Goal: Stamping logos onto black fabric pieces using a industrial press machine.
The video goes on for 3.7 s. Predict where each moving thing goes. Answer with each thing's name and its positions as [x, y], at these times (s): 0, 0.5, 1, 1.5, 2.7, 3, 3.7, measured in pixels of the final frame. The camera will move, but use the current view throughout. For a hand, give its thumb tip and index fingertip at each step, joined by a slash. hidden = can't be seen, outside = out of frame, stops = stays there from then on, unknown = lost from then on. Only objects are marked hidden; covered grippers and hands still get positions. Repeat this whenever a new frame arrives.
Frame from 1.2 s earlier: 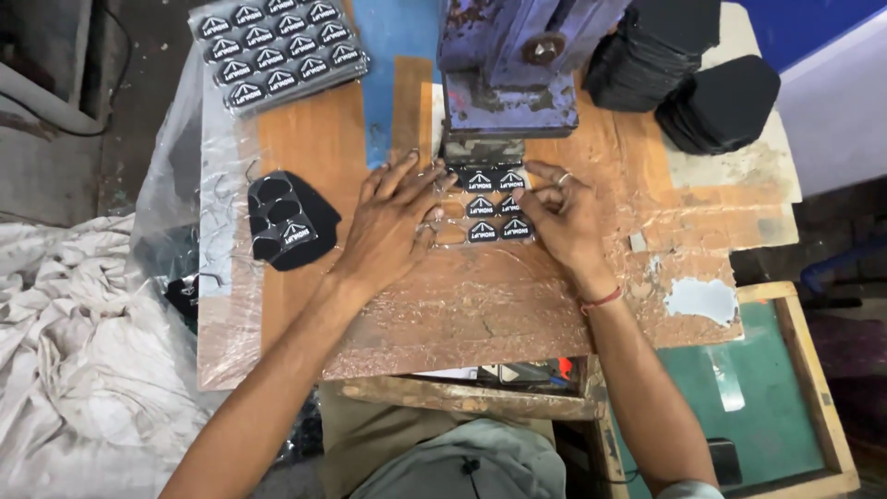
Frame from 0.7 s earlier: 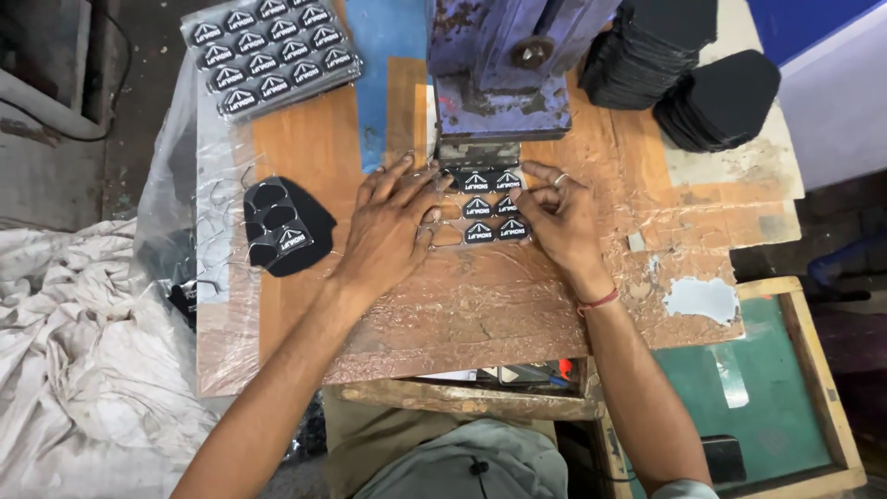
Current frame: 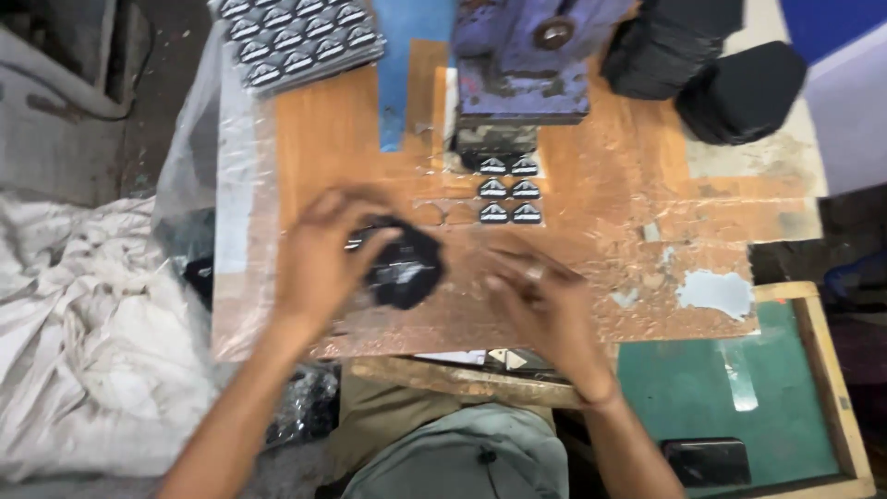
black fabric piece with stamped logo: [401, 262] [416, 258] [402, 244] hidden hidden hidden hidden
nearly used-up clear logo film: [384, 263] [377, 296] hidden hidden hidden hidden hidden
half-used logo transfer sheet: [492, 191] [492, 191] [492, 191] [492, 191] [421, 235] [325, 239] [280, 216]
black fabric piece: [488, 159] [488, 159] [488, 159] [488, 159] [396, 166] [303, 177] [279, 158]
full logo transfer sheet: [298, 30] [298, 30] [298, 30] [282, 15] [684, 265] stops
black fabric piece: [757, 85] [757, 85] [757, 85] [757, 85] [772, 93] [584, 209] [495, 151]
left hand: [387, 233]/[376, 211] [410, 205]/[407, 222] [444, 282]/[449, 249] [323, 92]/[273, 25] [407, 205]/[397, 158] [310, 218]/[302, 211] [474, 204]/[467, 145]
right hand: [494, 276]/[497, 249] [453, 299]/[447, 281] [440, 477]/[427, 459] [547, 277]/[555, 267] [744, 134]/[777, 112] [590, 285]/[606, 253] [512, 208]/[521, 153]

